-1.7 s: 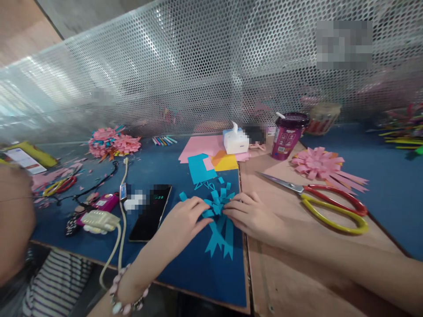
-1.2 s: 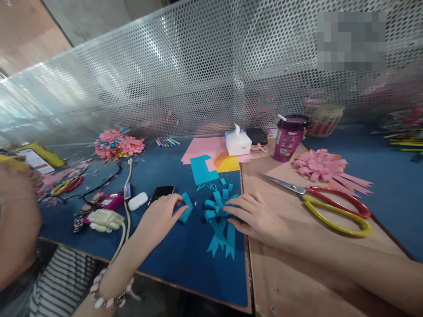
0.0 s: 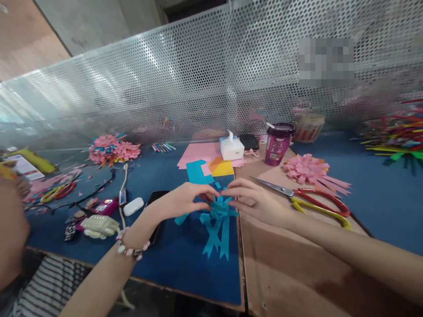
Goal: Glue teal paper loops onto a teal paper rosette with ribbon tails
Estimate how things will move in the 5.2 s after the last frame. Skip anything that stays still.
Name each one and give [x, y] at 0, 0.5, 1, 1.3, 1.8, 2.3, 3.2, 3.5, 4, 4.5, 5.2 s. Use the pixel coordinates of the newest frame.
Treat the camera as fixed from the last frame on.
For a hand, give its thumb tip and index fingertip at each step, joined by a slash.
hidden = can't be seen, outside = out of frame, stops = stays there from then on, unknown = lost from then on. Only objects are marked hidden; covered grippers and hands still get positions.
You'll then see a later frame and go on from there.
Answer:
left hand: [210, 206]/[219, 196] [218, 224]/[228, 176] [219, 202]/[224, 197] [221, 213]/[222, 209] [218, 214]/[220, 212] [219, 214]/[220, 212] [219, 213]/[222, 210] [219, 214]/[222, 211] [217, 207]/[219, 203] [212, 205]/[210, 188] [221, 225]/[220, 200]
right hand: [233, 202]/[222, 197] [229, 221]/[218, 219] [241, 200]/[232, 196] [243, 203]/[233, 198] [244, 205]/[235, 200] [241, 206]/[231, 202] [240, 209]/[228, 203] stops

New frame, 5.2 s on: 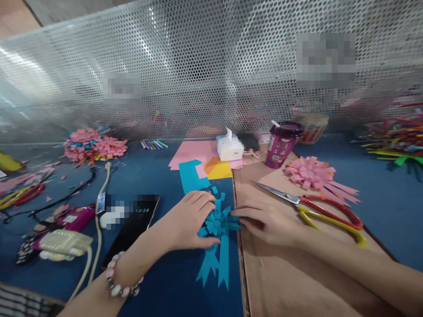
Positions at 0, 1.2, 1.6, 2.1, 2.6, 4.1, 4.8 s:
left hand: [220, 243]/[218, 211] [215, 246]/[210, 205] [199, 228]/[199, 208] [197, 221]/[198, 212] [198, 217]/[197, 206] [206, 215]/[210, 210] [208, 221]/[211, 215]
right hand: [244, 220]/[229, 217] [229, 199]/[214, 201] [225, 196]/[212, 200] [225, 196]/[211, 199] [229, 198]/[215, 199] [230, 272]/[229, 259] [233, 259]/[229, 247]

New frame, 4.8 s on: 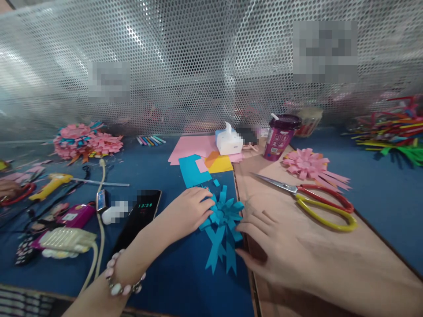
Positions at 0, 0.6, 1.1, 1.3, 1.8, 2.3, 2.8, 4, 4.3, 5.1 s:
teal notched paper ribbon tails: [221, 251] [221, 251] [221, 251] [221, 251] [221, 251] [221, 251] [221, 251] [222, 259] [214, 254] [196, 257]
left hand: [213, 212]/[215, 206] [213, 213]/[216, 206] [213, 212]/[214, 204] [213, 223]/[204, 213] [210, 227]/[199, 221] [195, 197]/[190, 193] [221, 250]/[222, 227] outside/[230, 265] outside/[226, 271] outside/[207, 287]
right hand: [240, 245]/[235, 234] [241, 237]/[232, 232] [240, 238]/[231, 229] [244, 239]/[232, 226] [245, 235]/[232, 228] [242, 199]/[231, 197] [237, 183]/[221, 184] [237, 253]/[224, 243] [236, 258]/[222, 245] [244, 240]/[234, 234]

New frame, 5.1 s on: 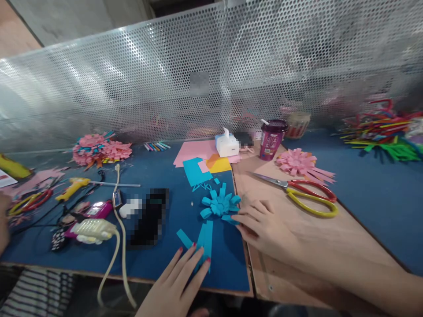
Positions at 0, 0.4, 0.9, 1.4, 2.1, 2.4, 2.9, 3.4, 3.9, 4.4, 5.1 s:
teal notched paper ribbon tails: [201, 241] [182, 226] [186, 234] stops
left hand: [206, 301]/[210, 262] [191, 275]/[192, 238] [216, 242]/[216, 215] [217, 220]/[213, 183] [216, 223]/[209, 182] [217, 221]/[210, 182] [217, 221]/[210, 182] [217, 221]/[210, 183] [215, 219]/[206, 182] [213, 222]/[207, 188] [207, 195]/[202, 201]
right hand: [240, 224]/[232, 220] [243, 225]/[233, 223] [245, 220]/[237, 217] [242, 219]/[235, 216] [248, 202]/[235, 197] [248, 202]/[236, 196] [244, 195]/[233, 188] [234, 190]/[224, 185] [228, 184]/[222, 185] [228, 183]/[220, 183] [224, 185]/[218, 184]

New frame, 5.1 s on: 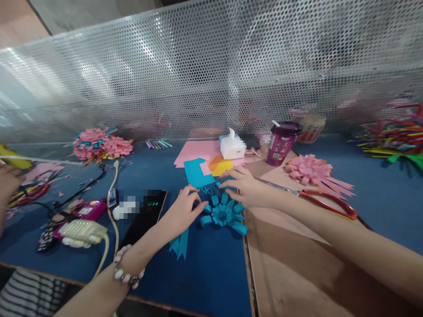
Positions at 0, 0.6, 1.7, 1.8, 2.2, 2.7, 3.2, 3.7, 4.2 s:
left hand: [207, 202]/[201, 207] [206, 202]/[201, 203] [213, 198]/[218, 192] [211, 219]/[216, 214] [210, 237]/[215, 234] [210, 232]/[215, 228] [210, 229]/[215, 227] [213, 230]/[209, 216] [210, 230]/[215, 208]
right hand: [226, 191]/[220, 189] [230, 190]/[223, 188] [241, 235]/[238, 230] [239, 242]/[236, 238] [245, 248]/[232, 237] [240, 243]/[232, 234] [236, 246]/[228, 236] [237, 245]/[228, 234] [252, 231]/[252, 227]

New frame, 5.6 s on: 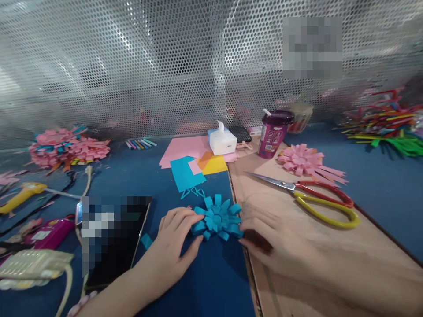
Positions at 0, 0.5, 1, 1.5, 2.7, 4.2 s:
long teal paper strip: hidden hidden hidden hidden [207, 302] [219, 267]
left hand: [197, 235]/[204, 220] [198, 238]/[205, 223] [199, 238]/[206, 223] [200, 239]/[207, 224] [187, 252]/[196, 217] [199, 227]/[216, 218]
right hand: [245, 236]/[241, 234] [242, 240]/[237, 235] [242, 239]/[236, 234] [240, 236]/[234, 232] outside [226, 316]/[213, 277]

